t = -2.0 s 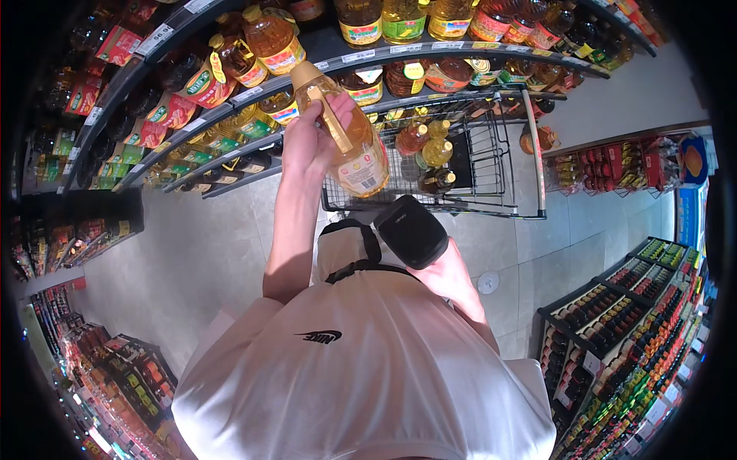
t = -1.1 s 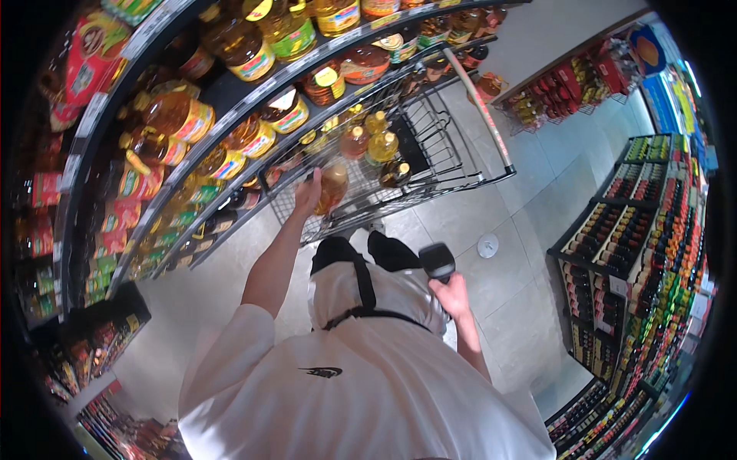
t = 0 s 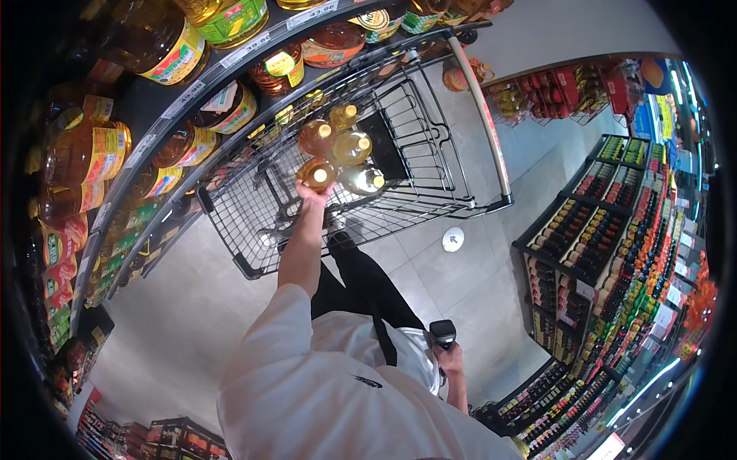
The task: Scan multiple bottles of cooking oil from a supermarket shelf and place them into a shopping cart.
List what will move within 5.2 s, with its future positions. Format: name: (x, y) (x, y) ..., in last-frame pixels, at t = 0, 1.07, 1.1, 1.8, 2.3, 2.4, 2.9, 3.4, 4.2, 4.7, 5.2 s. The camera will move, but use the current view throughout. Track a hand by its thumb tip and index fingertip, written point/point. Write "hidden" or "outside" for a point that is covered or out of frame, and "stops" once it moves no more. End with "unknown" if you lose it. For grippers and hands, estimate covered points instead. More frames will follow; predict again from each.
black handheld barcode scanner: (442, 333) (407, 257) (404, 254) (392, 294) (385, 289) (358, 322) (359, 342) (388, 338) (391, 340) (440, 302) (447, 326)
gold-capped oil jug with red label: hidden hidden hidden hidden outside (151, 448) (231, 430) (278, 396) (319, 358) (335, 263) (341, 215)
right hand: (434, 344)/(437, 342) (401, 263)/(400, 267) (400, 265)/(399, 269) (376, 285)/(376, 288) (379, 318)/(376, 312) (361, 350)/(359, 339) (369, 369)/(366, 358) (392, 364)/(384, 351) (397, 367)/(394, 351) (432, 329)/(431, 326) (438, 340)/(438, 346)

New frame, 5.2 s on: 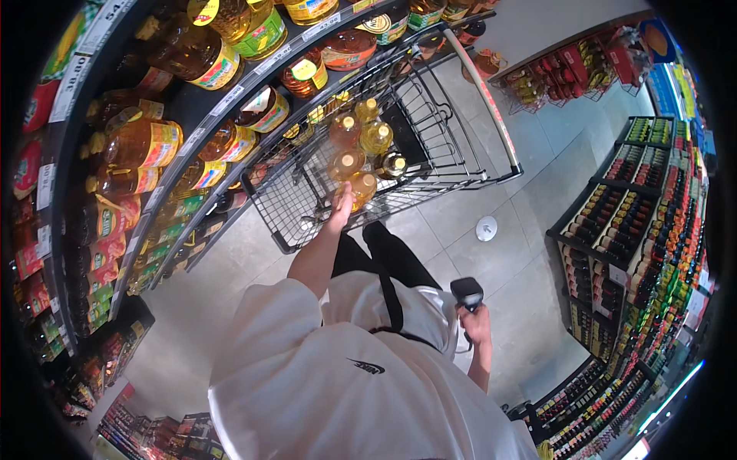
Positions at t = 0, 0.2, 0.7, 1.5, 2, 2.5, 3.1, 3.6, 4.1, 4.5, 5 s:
black handheld barcode scanner: (466, 292) (469, 296) (464, 253) (498, 165) (500, 161) (505, 166) (518, 151) (517, 156) (486, 201) (478, 203) (479, 198)
wire shopping cart: (378, 152) (378, 152) (378, 152) (361, 151) (363, 147) (365, 150) (383, 142) (393, 133) (402, 125) stops
gold-capped oil jug with red label: (359, 190) (355, 188) (386, 168) stops
left hand: (348, 181)/(351, 195) (341, 182)/(348, 196) (314, 200)/(303, 193) (284, 264)/(279, 264) (154, 219)/(150, 210) (284, 231)/(287, 234) (302, 219)/(295, 223) unknown
right hand: (458, 307)/(459, 314) (462, 310)/(459, 312) (457, 270)/(455, 270) (484, 159)/(485, 160) (484, 155)/(485, 153) (490, 160)/(489, 156) (502, 145)/(502, 144) (504, 150)/(503, 145) (473, 192)/(471, 192) (462, 195)/(461, 196) (463, 191)/(462, 192)

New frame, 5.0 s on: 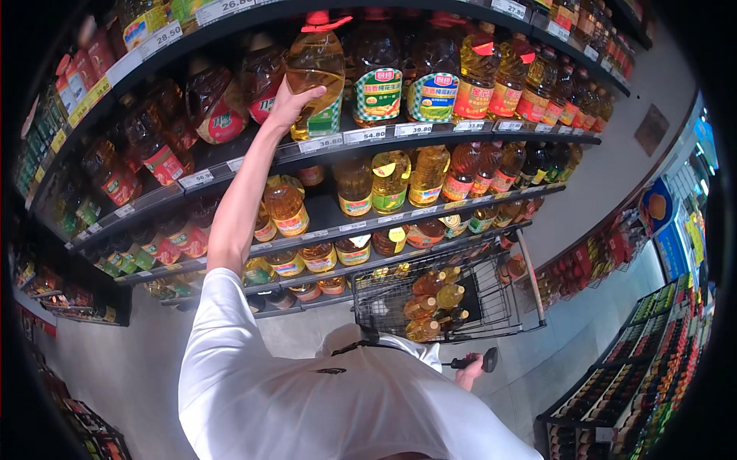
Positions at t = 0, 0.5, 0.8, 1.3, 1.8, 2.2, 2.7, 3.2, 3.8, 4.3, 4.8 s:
black handheld barcode scanner: (486, 360) (487, 352) (488, 338) (417, 317) (412, 324) (465, 315) (489, 376) (488, 400) (483, 392) (481, 387) (474, 375)
yellow corn oil bottle with green checkered label: (316, 83) (256, 99) (240, 144) (330, 246) (344, 258) (361, 262) (402, 290) (411, 280) stops
left hand: (322, 88)/(315, 67) (249, 88)/(246, 85) (204, 144)/(228, 119) (320, 234)/(330, 230) (337, 247)/(339, 242) (362, 262)/(352, 252) (402, 307)/(391, 288) (409, 294)/(402, 280) (392, 296)/(395, 298) (411, 314)/(405, 312) (356, 213)/(350, 209)
right hand: (475, 354)/(474, 355) (477, 346)/(475, 347) (477, 339)/(476, 337) (409, 338)/(407, 325) (408, 343)/(402, 334) (451, 332)/(451, 333) (481, 386)/(480, 392) (481, 407)/(484, 411) (476, 396)/(480, 403) (475, 393)/(478, 398) unknown

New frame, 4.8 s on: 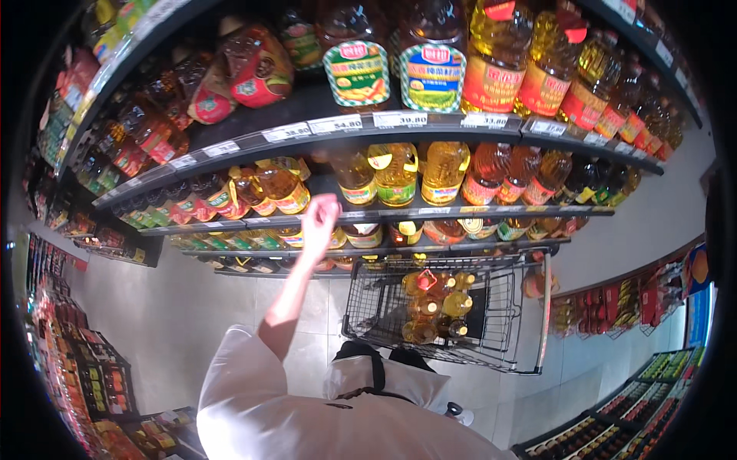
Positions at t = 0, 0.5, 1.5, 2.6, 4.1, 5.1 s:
black handheld barcode scanner: (446, 398) (444, 383) (420, 399) (421, 351) (467, 369) (474, 422)
amber peanut oil bottle with dark green checkered label: (355, 55) (364, 49) (358, 47) (305, 223) (370, 286) (388, 320)
left hand: (339, 207)/(337, 200) (359, 48)/(341, 43) (340, 49)/(354, 41) (269, 213)/(304, 204) (372, 301)/(364, 276) (386, 319)/(379, 312)

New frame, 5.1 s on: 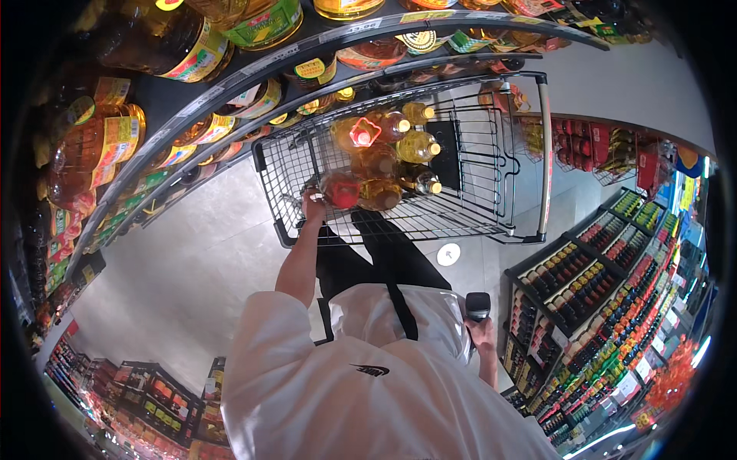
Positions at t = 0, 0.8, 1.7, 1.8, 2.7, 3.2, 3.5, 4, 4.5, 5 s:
black handheld barcode scanner: (478, 306) (468, 312) (469, 311) (468, 308) (418, 274) (438, 270) (450, 267) (468, 263) (460, 265) (444, 271)
amber peanut oil bottle with dark green checkered label: (337, 190) (344, 172) (331, 139) (324, 139) (331, 138) stops
left hand: (334, 191)/(322, 183) (332, 155)/(341, 157) (308, 130)/(325, 129) (303, 131)/(319, 129) unknown
right hand: (464, 321)/(469, 322) (456, 323)/(457, 323) (456, 317)/(457, 319) (456, 315)/(457, 317) (412, 297)/(411, 299) (383, 322)/(381, 324) (417, 307)/(417, 310) (454, 265)/(453, 267) (450, 266)/(447, 268) (437, 265)/(434, 263)

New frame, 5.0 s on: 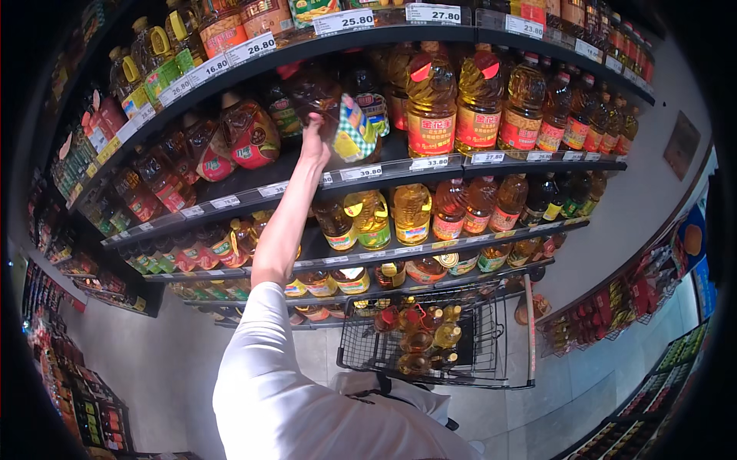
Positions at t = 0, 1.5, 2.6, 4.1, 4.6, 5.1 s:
black handheld barcode scanner: (450, 424) (388, 378) (479, 439) (483, 421) (537, 402) (564, 376)
wire shopping cart: (435, 338) (435, 338) (435, 338) (443, 341) (461, 339) (483, 338)
dark oil bottle with blue checkered label: (332, 110) (341, 294) (396, 326) (406, 331) stops
left hand: (310, 114)/(326, 98) (342, 284)/(340, 273) (392, 355)/(396, 332) (355, 349)/(346, 348) (381, 359)/(362, 348) (403, 276)/(391, 268)
right hand: (444, 418)/(443, 419) (377, 396)/(377, 384) (468, 447)/(470, 451) (470, 426)/(472, 423) (521, 404)/(526, 396) (551, 379)/(554, 373)

